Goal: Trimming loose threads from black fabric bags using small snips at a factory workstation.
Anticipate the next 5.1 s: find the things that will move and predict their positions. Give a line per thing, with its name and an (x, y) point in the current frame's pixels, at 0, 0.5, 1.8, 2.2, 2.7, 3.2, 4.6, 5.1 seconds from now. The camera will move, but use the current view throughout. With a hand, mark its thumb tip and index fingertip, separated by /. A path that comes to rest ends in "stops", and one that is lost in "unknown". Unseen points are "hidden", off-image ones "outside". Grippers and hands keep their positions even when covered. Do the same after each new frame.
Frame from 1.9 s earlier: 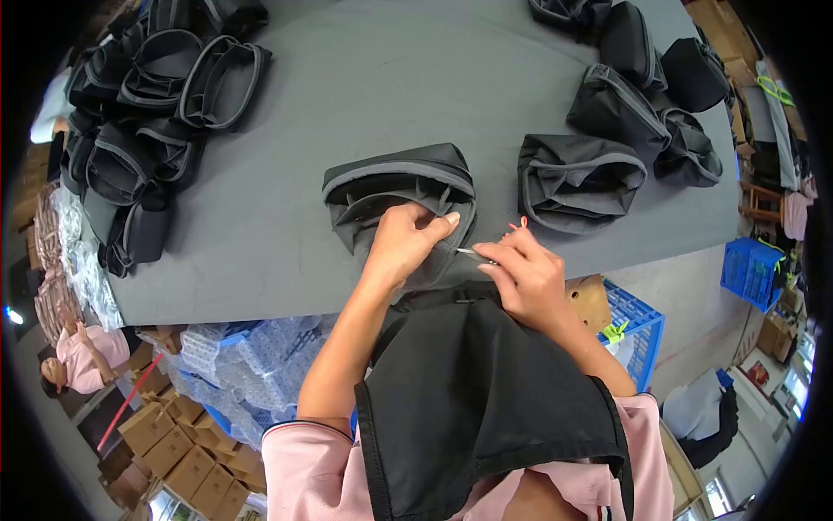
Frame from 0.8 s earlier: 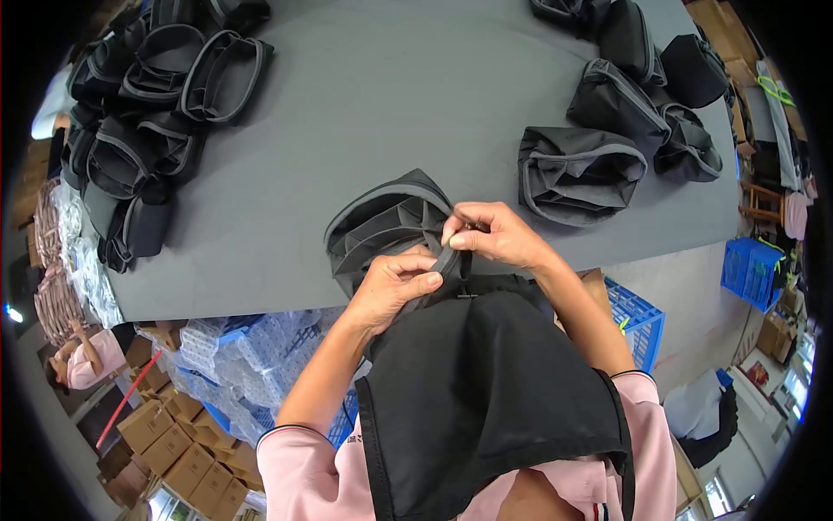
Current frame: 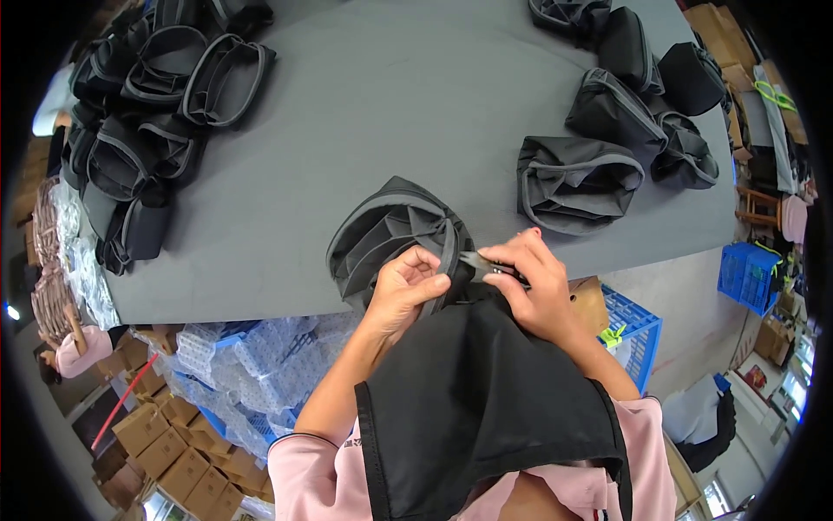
black fabric bag with gray trim: (397, 244) (412, 248) (432, 258) (401, 254) (407, 207) (403, 240) (401, 238) (395, 225)
small black thread snips with orange cord: (492, 267) (482, 288) (498, 276) (471, 197) (481, 172) (488, 184) (491, 223) (480, 205)
left hand: (452, 279)/(441, 266) (414, 238)/(433, 267) (448, 275)/(436, 292) (434, 217)/(454, 227) (385, 164)/(407, 170) (451, 206)/(431, 214) (458, 233)/(424, 231) (426, 220)/(413, 213)
right hand: (491, 272)/(487, 251) (491, 299)/(484, 275) (496, 285)/(495, 266) (448, 211)/(440, 198) (452, 186)/(475, 186) (465, 186)/(470, 185) (466, 239)/(472, 229) (462, 217)/(458, 215)

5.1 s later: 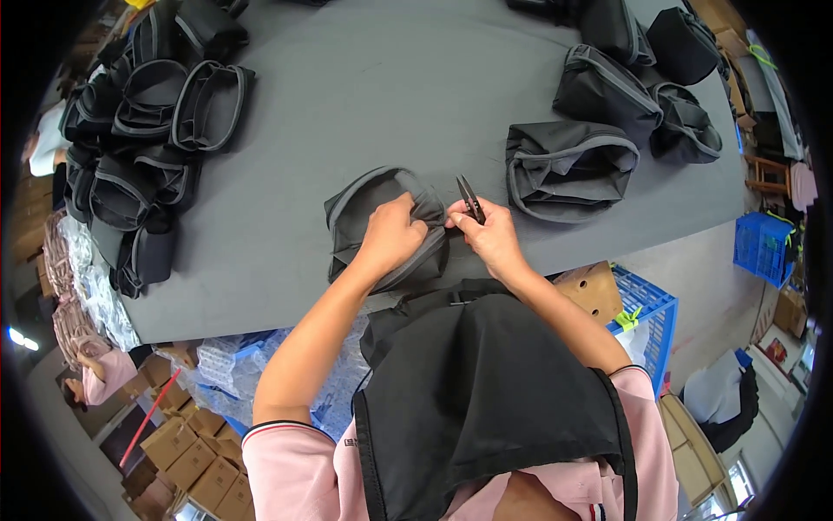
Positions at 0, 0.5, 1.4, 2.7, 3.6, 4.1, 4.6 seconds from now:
black fabric bag with gray trim: (387, 229) (399, 234) (399, 233) (400, 234) (404, 234) (402, 232) (392, 256)
small black thread snips with orange cord: (470, 201) (481, 218) (470, 219) (469, 220) (470, 223) (496, 203) (445, 208)
left hand: (416, 222)/(403, 215) (438, 206)/(420, 218) (442, 203)/(427, 215) (445, 204)/(429, 215) (448, 205)/(432, 216) (445, 205)/(430, 213) (461, 253)/(437, 249)
right hand: (452, 215)/(449, 213) (469, 225)/(471, 213) (481, 236)/(474, 221) (484, 232)/(482, 226) (483, 232)/(480, 225) (487, 222)/(492, 205) (441, 219)/(450, 206)

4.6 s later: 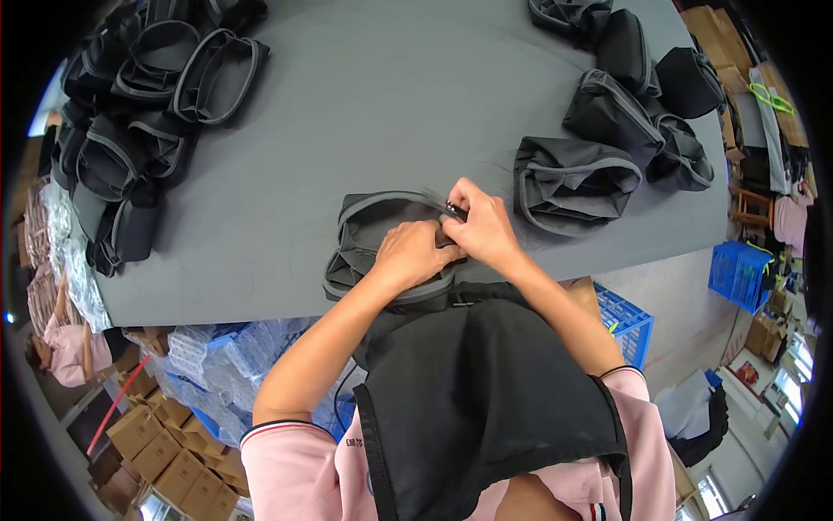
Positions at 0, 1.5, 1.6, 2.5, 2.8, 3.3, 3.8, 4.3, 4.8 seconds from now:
black fabric bag with gray trim: (393, 251) (428, 269) (428, 270) (436, 283) (436, 281) (437, 279) (438, 274) (398, 242) (174, 175)
small black thread snips with orange cord: (452, 208) (492, 246) (492, 244) (497, 284) (484, 288) (498, 281) (488, 273) (541, 277) (605, 248)
left hand: (464, 254)/(438, 248) (463, 250)/(457, 241) (460, 247)/(456, 238) (413, 242)/(433, 240) (407, 236)/(428, 244) (401, 227)/(428, 232) (393, 220)/(421, 222) (310, 230)/(346, 209) (176, 191)/(168, 194)
right hand: (447, 219)/(457, 206) (493, 256)/(499, 244) (494, 254)/(499, 241) (493, 294)/(494, 277) (486, 293)/(487, 277) (495, 288)/(500, 270) (485, 285)/(487, 266) (527, 287)/(533, 267) (585, 237)/(569, 237)

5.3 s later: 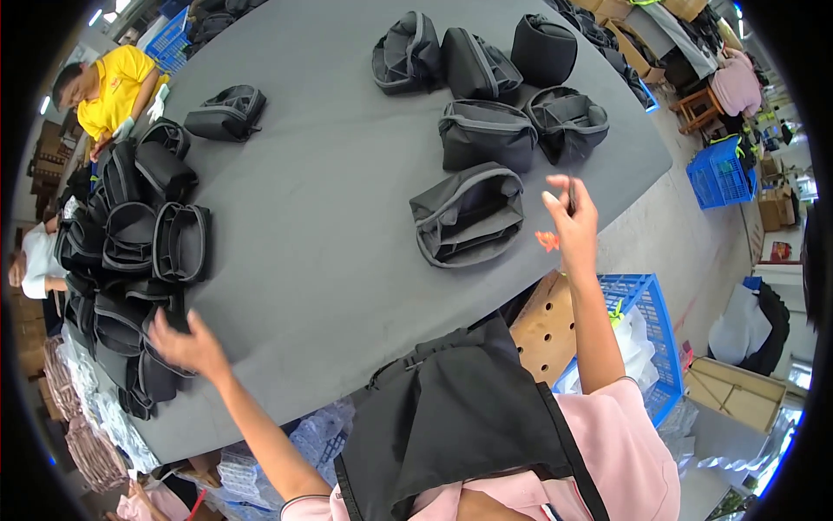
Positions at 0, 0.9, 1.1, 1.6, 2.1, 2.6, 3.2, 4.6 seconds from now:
black fabric bag with gray trim: (467, 215) (381, 268) (391, 255) (373, 282) (375, 285) (374, 289) (376, 287) (378, 276)
small black thread snips with orange cord: (571, 198) (482, 257) (461, 243) (438, 274) (451, 266) (449, 284) (448, 281) (465, 290)
left hand: (196, 310)/(167, 307) (404, 286)/(379, 256) (429, 312)/(402, 267) (408, 285)/(400, 301) (428, 303)/(394, 320) (425, 295)/(399, 313) (428, 290)/(401, 306) (404, 268)/(401, 289)
right hand: (547, 193)/(549, 185) (457, 256)/(449, 265) (439, 248)/(444, 255) (415, 295)/(422, 297) (430, 286)/(428, 288) (450, 294)/(450, 275) (452, 288)/(449, 272) (446, 305)/(440, 284)

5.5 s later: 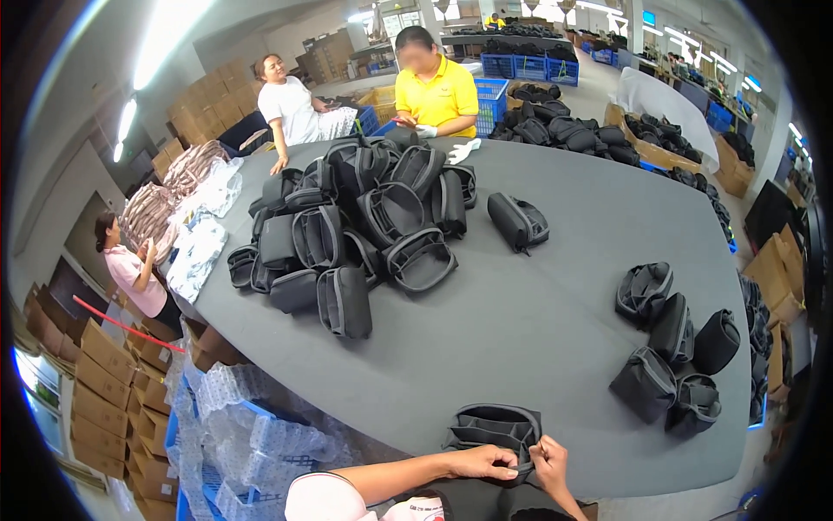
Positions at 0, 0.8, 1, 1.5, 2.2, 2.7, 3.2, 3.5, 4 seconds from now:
black fabric bag with gray trim: (493, 440) (516, 424) (517, 430) (519, 425) (516, 438) (515, 440) (519, 438) (505, 419) (504, 415)
small black thread snips with orange cord: (541, 452) (566, 452) (553, 458) (556, 457) (547, 466) (548, 462) (551, 461) (561, 458) (548, 417)
left hand: (516, 478)/(506, 481) (523, 450)/(528, 439) (526, 458)/(530, 446) (525, 460)/(530, 446) (518, 454)/(524, 456) (520, 457)/(511, 469) (526, 454)/(527, 462) (505, 391)/(518, 397) (537, 423)/(529, 427)
right hand: (527, 451)/(537, 459) (554, 453)/(566, 440) (549, 465)/(558, 449) (551, 463)/(558, 448) (543, 474)/(548, 463) (543, 469)/(552, 456) (549, 466)/(556, 455) (541, 456)/(555, 442) (546, 416)/(554, 412)

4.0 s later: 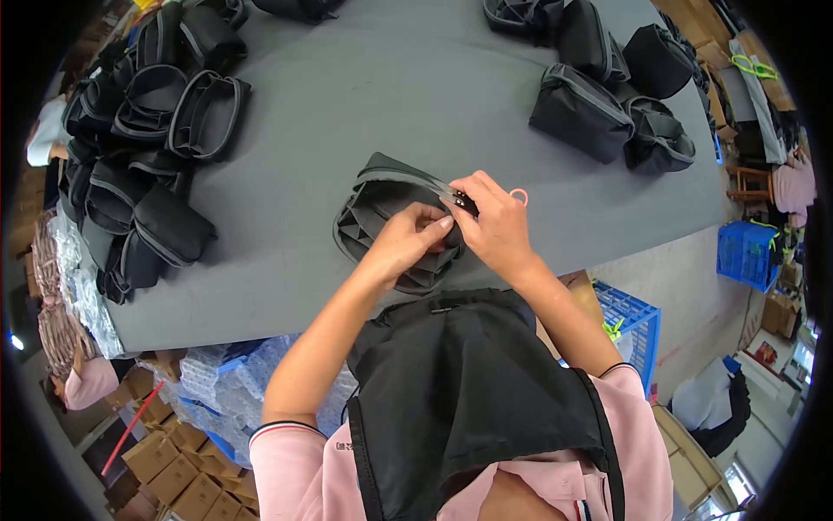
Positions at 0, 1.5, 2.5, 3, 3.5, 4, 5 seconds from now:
small black thread snips with orange cord: (459, 201) (483, 231) (474, 225) (477, 200) (479, 201) (477, 219) (494, 215)
left hand: (449, 214)/(444, 219) (463, 195)/(450, 207) (435, 223)/(428, 218) (441, 204)/(430, 210) (442, 211)/(431, 211) (440, 206)/(431, 203) (443, 214)/(430, 213)
right hand: (454, 200)/(463, 190) (485, 240)/(489, 221) (460, 229)/(463, 227) (459, 215)/(456, 213) (458, 215)/(460, 206) (484, 229)/(485, 211) (491, 224)/(495, 212)

